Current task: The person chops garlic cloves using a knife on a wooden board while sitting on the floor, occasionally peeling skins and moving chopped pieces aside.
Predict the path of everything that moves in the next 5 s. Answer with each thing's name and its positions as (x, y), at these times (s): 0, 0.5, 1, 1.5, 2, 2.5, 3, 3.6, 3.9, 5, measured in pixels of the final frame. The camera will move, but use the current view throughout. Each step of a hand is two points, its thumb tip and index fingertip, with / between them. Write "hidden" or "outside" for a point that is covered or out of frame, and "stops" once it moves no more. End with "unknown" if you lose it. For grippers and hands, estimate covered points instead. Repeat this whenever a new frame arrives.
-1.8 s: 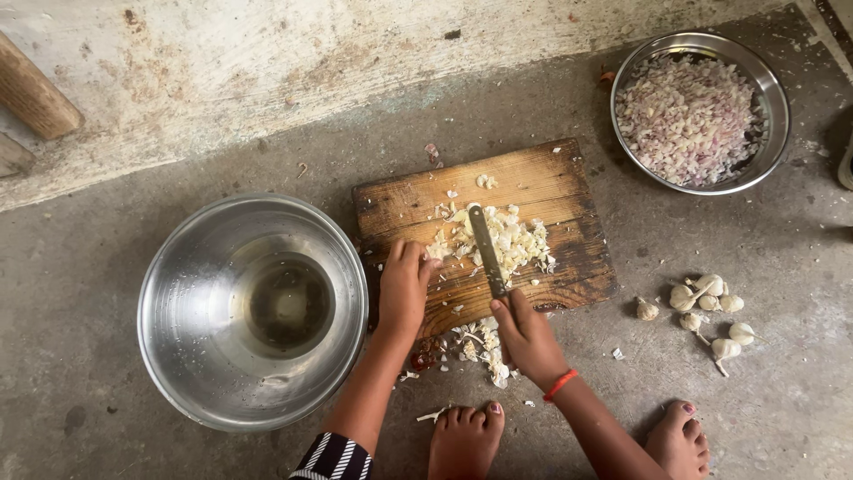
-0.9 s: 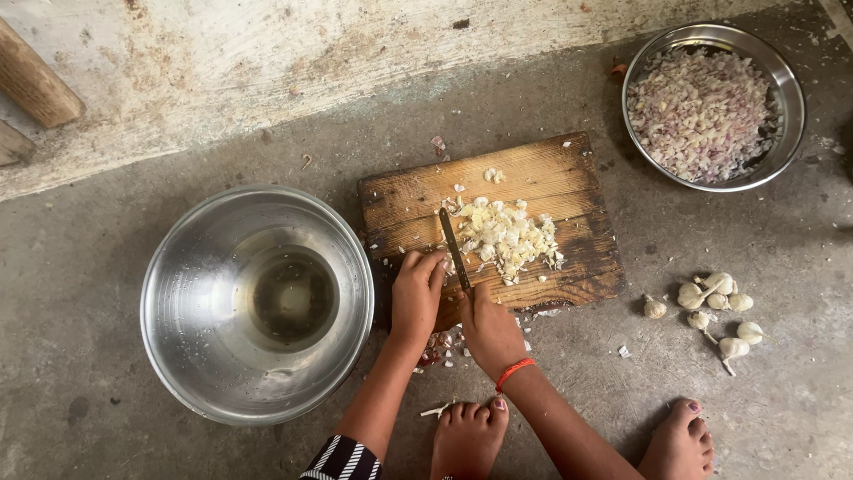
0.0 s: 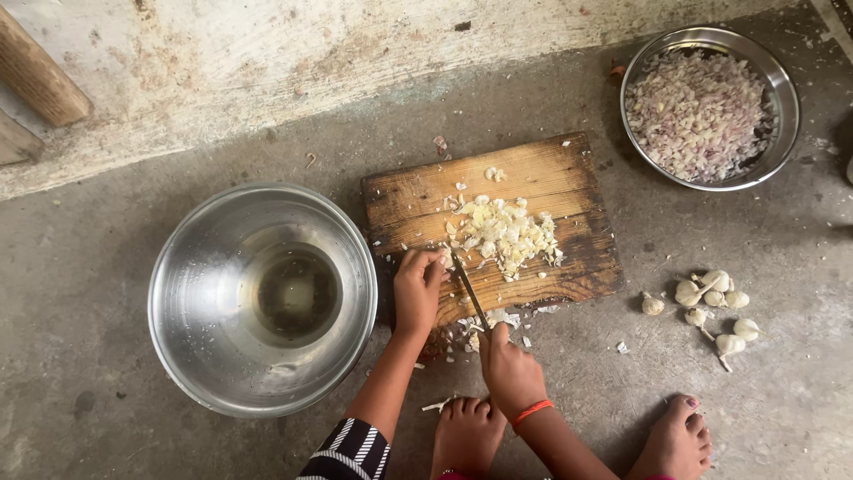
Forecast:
kitchen knife with wooden handle: (472, 296) (456, 265) (462, 283) (485, 293) (454, 269) (467, 264) (465, 265) (463, 265) (466, 282) (458, 271)
right hand: (483, 338)/(497, 350) (460, 305)/(477, 312) (464, 327)/(482, 329) (486, 333)/(502, 339) (460, 310)/(476, 319) (472, 306)/(486, 314) (469, 308)/(482, 316) (467, 306)/(481, 313) (466, 320)/(484, 322) (463, 314)/(480, 321)

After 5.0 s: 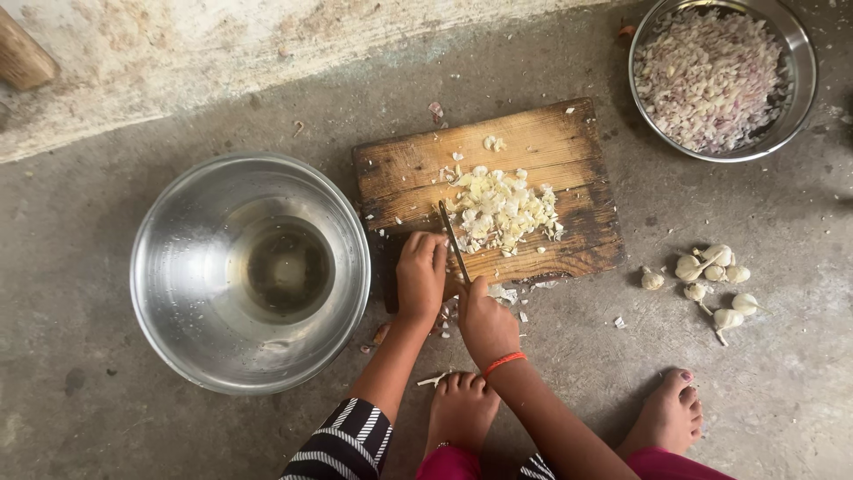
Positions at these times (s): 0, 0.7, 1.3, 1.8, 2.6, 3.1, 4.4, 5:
kitchen knife with wooden handle: (454, 247) (468, 293) (461, 295) (506, 240) (523, 230) (730, 217) (432, 172) (445, 217)
white garlic bulb: (688, 268) (688, 268) (688, 268) (688, 268) (688, 268) (688, 268) (425, 228) (433, 227)
left hand: (443, 243)/(442, 240) (437, 242)/(437, 242) (414, 227)/(418, 212) (430, 225)/(438, 208) (455, 217)/(456, 206) (454, 235)/(455, 217) (422, 242)/(421, 212) (442, 237)/(431, 210)
right hand: (459, 291)/(477, 298) (474, 335)/(491, 335) (473, 324)/(491, 323) (508, 287)/(523, 294) (525, 276)/(533, 288) (676, 263)/(700, 270) (429, 216)/(442, 227) (453, 262)/(469, 265)

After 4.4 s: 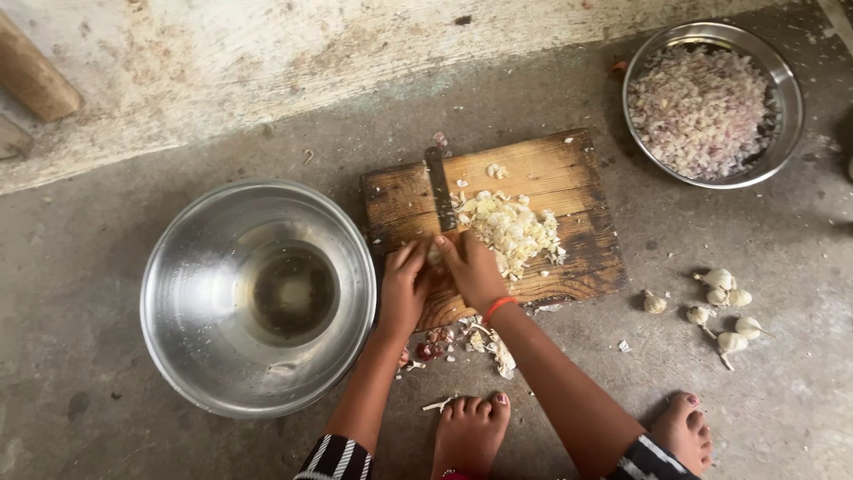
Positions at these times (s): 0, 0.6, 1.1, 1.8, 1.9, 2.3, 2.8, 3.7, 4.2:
kitchen knife with wooden handle: (443, 200) (455, 244) (455, 246) (451, 241) (455, 260) (464, 283) (473, 234) (477, 207) (501, 305)
white garlic bulb: (435, 253) (443, 252) (442, 247) (443, 248) (443, 250) (437, 251) (436, 247) (443, 258) (408, 247)
left hand: (432, 267)/(431, 238) (451, 263)/(441, 237) (446, 256)/(437, 234) (443, 258)/(437, 239) (443, 256)/(436, 236) (434, 255)/(432, 236) (436, 257)/(431, 235) (442, 264)/(441, 248) (417, 255)/(411, 231)
right hand: (439, 242)/(452, 253) (463, 288)/(478, 291) (464, 295)/(483, 299) (459, 286)/(474, 289) (461, 302)/(477, 307) (474, 336)/(490, 337) (463, 292)/(483, 286) (453, 274)/(462, 259) (508, 375)/(512, 345)

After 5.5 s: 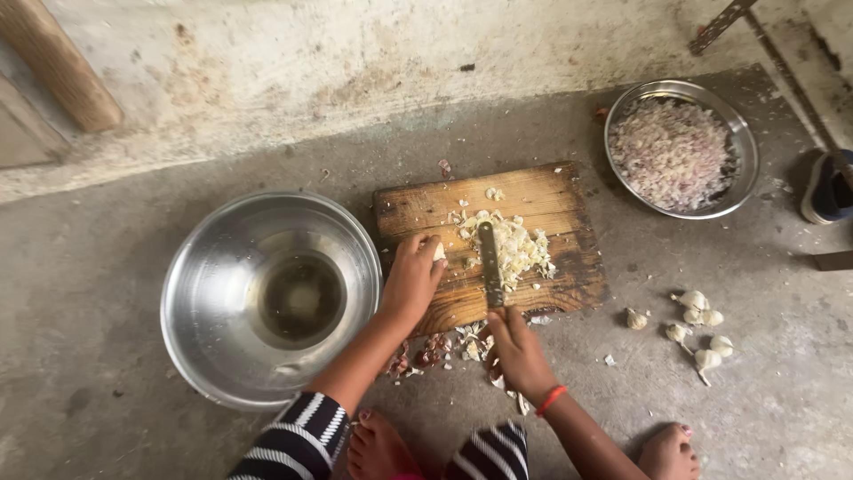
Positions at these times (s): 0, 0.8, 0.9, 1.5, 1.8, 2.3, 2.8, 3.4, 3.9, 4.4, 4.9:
kitchen knife with wooden handle: (490, 269) (470, 222) (468, 226) (455, 231) (449, 217) (448, 212) (455, 239) (472, 267) (452, 238) (452, 237) (446, 223)
white garlic bulb: (437, 251) (443, 225) (439, 232) stops
left hand: (446, 259)/(437, 231) (448, 236)/(441, 217) (442, 241)/(438, 218) stops
right hand: (494, 313)/(490, 315) (469, 263)/(478, 272) (471, 267)/(480, 276) (462, 268)/(475, 277) (456, 258)/(469, 264) (453, 255)/(468, 260) (456, 273)/(472, 278) (476, 302)/(492, 306) (458, 278)/(473, 284) (454, 276)/(469, 282) (454, 267)/(468, 273)

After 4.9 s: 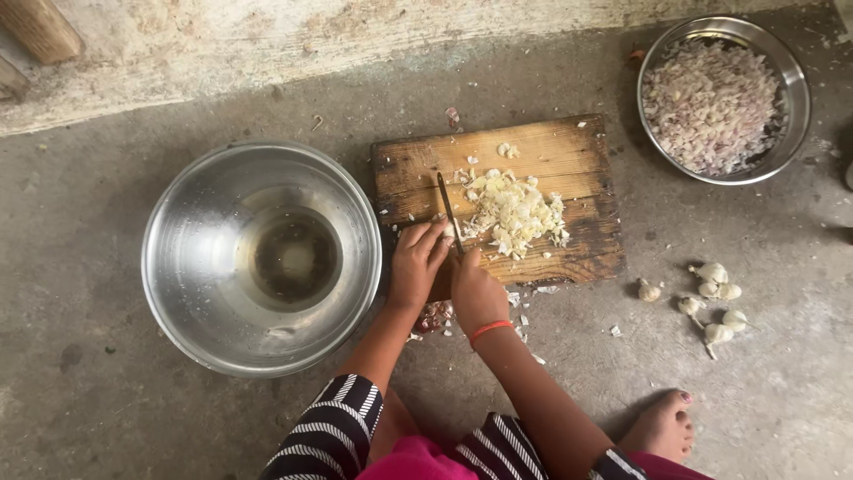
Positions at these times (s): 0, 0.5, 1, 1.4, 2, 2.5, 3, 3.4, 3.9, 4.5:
kitchen knife with wooden handle: (450, 219) (461, 253) (481, 252) (474, 240) (462, 236) (466, 230) (466, 240) (480, 239) stops
right hand: (457, 267)/(471, 273) (465, 290)/(480, 296) (478, 295)/(492, 302) (473, 285)/(484, 291) (466, 277)/(482, 286) (465, 268)/(481, 273) (467, 283)/(486, 289) (480, 272)/(498, 277) (481, 275)/(500, 285) (480, 286)/(497, 295)

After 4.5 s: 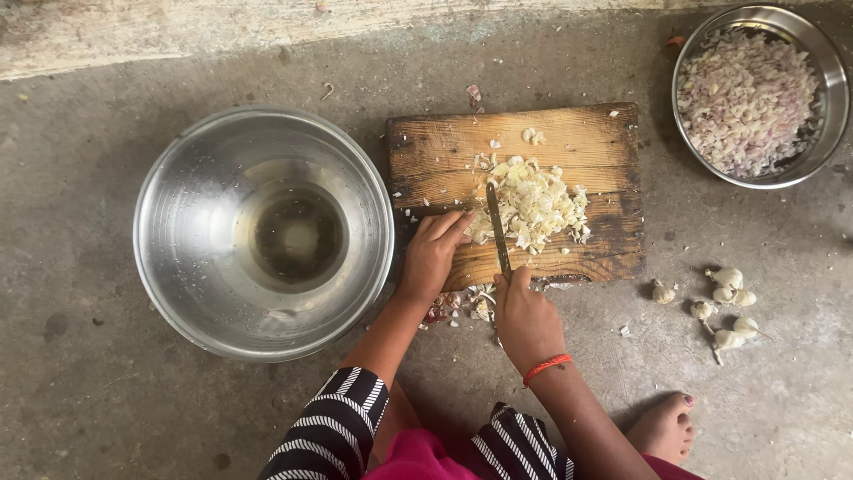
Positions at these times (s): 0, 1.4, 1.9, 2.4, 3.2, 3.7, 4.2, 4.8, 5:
left hand: (455, 237)/(471, 211) (449, 240)/(471, 213) (456, 237)/(472, 214) (452, 239)/(471, 215) (444, 237)/(472, 216) (474, 230)/(471, 206) (466, 229)/(470, 215) (458, 235)/(467, 217) (460, 233)/(466, 217)
right hand: (498, 279)/(514, 289) (478, 274)/(495, 282) (481, 272)/(500, 278) (491, 266)/(510, 274) (502, 271)/(524, 279) (500, 276)/(520, 286) (500, 268)/(515, 276) (490, 268)/(510, 278) (489, 268)/(507, 279)

